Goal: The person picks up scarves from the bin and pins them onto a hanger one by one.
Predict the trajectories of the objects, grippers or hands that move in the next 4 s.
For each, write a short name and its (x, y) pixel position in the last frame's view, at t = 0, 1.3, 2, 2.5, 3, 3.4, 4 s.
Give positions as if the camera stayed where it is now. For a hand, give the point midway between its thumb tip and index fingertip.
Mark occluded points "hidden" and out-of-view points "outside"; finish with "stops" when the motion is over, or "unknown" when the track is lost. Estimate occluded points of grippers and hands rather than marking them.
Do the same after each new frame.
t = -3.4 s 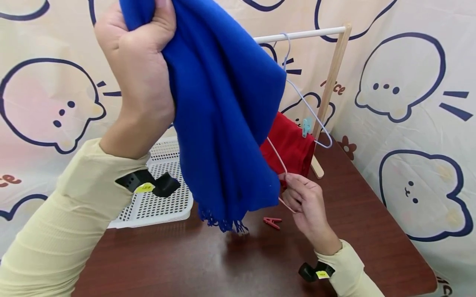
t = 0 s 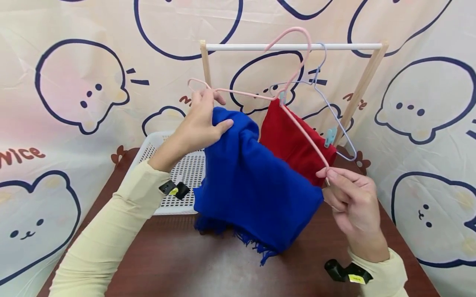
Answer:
blue fringed scarf: (251, 183) (261, 180) (250, 184) (246, 184) (254, 182) (252, 181) (233, 194)
pink hanger: (278, 101) (297, 90) (280, 107) (294, 104) (297, 96) (268, 99) (223, 121)
left hand: (223, 111) (219, 157) (208, 125) (194, 128) (172, 142) (260, 170) (253, 153)
right hand: (322, 173) (343, 169) (331, 176) (344, 177) (346, 173) (328, 170) (292, 180)

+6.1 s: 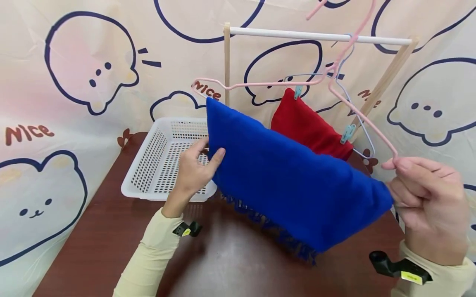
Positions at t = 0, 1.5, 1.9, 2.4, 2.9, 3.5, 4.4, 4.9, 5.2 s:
blue fringed scarf: (286, 180) (306, 176) (305, 181) (284, 197) (290, 194) (287, 181) (278, 177) (288, 166) (274, 154)
pink hanger: (327, 83) (364, 90) (357, 95) (326, 114) (325, 113) (347, 99) (325, 107) (336, 87) (297, 82)
left hand: (213, 143) (234, 157) (239, 149) (231, 123) (218, 122) (225, 145) (217, 145) (210, 148) (296, 180)
right hand: (388, 164) (415, 175) (410, 180) (386, 187) (389, 183) (395, 176) (383, 176) (377, 170) (358, 163)

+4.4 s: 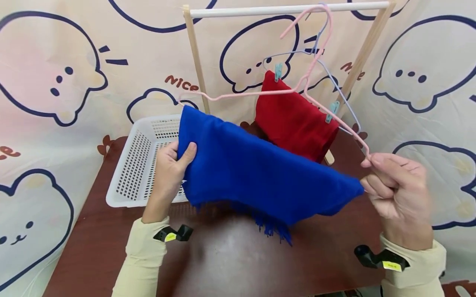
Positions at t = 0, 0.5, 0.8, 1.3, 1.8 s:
blue fringed scarf: (260, 172) (269, 159) (250, 150) (226, 174) (226, 177)
pink hanger: (302, 91) (310, 69) (266, 68) (237, 93) (222, 102)
left hand: (195, 145) (182, 150) (275, 176) (298, 180) (292, 164)
right hand: (367, 158) (359, 153) (339, 150) (315, 160) (301, 167)

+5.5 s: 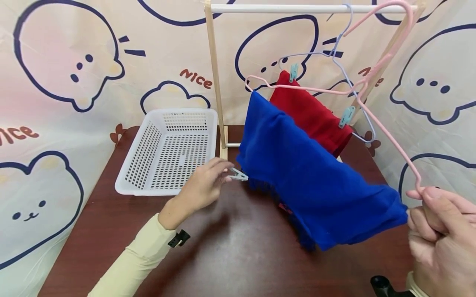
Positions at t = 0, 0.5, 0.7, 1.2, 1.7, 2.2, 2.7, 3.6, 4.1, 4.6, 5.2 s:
blue fringed scarf: (309, 175) (309, 184) (306, 186) (299, 190) (292, 188) (280, 188) (271, 192) (268, 191) (268, 193) stops
pink hanger: (354, 94) (349, 99) (344, 102) (328, 106) (317, 102) (298, 98) (281, 99) (277, 103) (276, 106) (274, 106) (264, 104)
grayish-white clothespin: (239, 175) (235, 154) (236, 145) (235, 128) (233, 120) (223, 117) (218, 115) (212, 116) stops
left hand: (229, 173) (224, 146) (226, 136) (225, 117) (222, 107) (217, 102) (212, 103) (203, 111) (204, 119) (202, 119) (206, 120)
right hand: (416, 191) (415, 196) (412, 198) (398, 197) (387, 190) (371, 189) (357, 187) (351, 186) (350, 188) (346, 185) (343, 184)

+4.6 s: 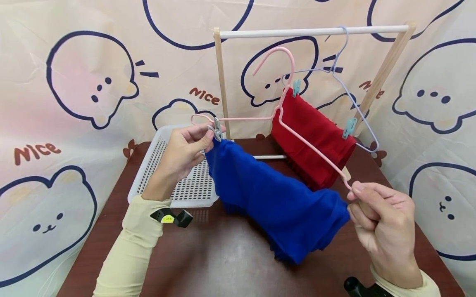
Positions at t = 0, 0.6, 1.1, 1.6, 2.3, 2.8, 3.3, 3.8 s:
blue fringed scarf: (271, 200) (272, 199) (270, 201) (269, 202) (264, 205) (267, 209) (266, 203) (275, 188)
pink hanger: (277, 117) (268, 115) (262, 118) (260, 121) (252, 125) (251, 127) (261, 120) (285, 102)
grayish-white clothespin: (217, 130) (219, 130) (216, 132) (213, 134) (207, 140) (207, 142) (213, 133) (226, 114)
left hand: (212, 131) (215, 132) (211, 130) (209, 133) (202, 132) (202, 134) (192, 135) (204, 178)
right hand: (349, 190) (346, 188) (342, 190) (340, 191) (334, 195) (338, 196) (338, 190) (359, 185)

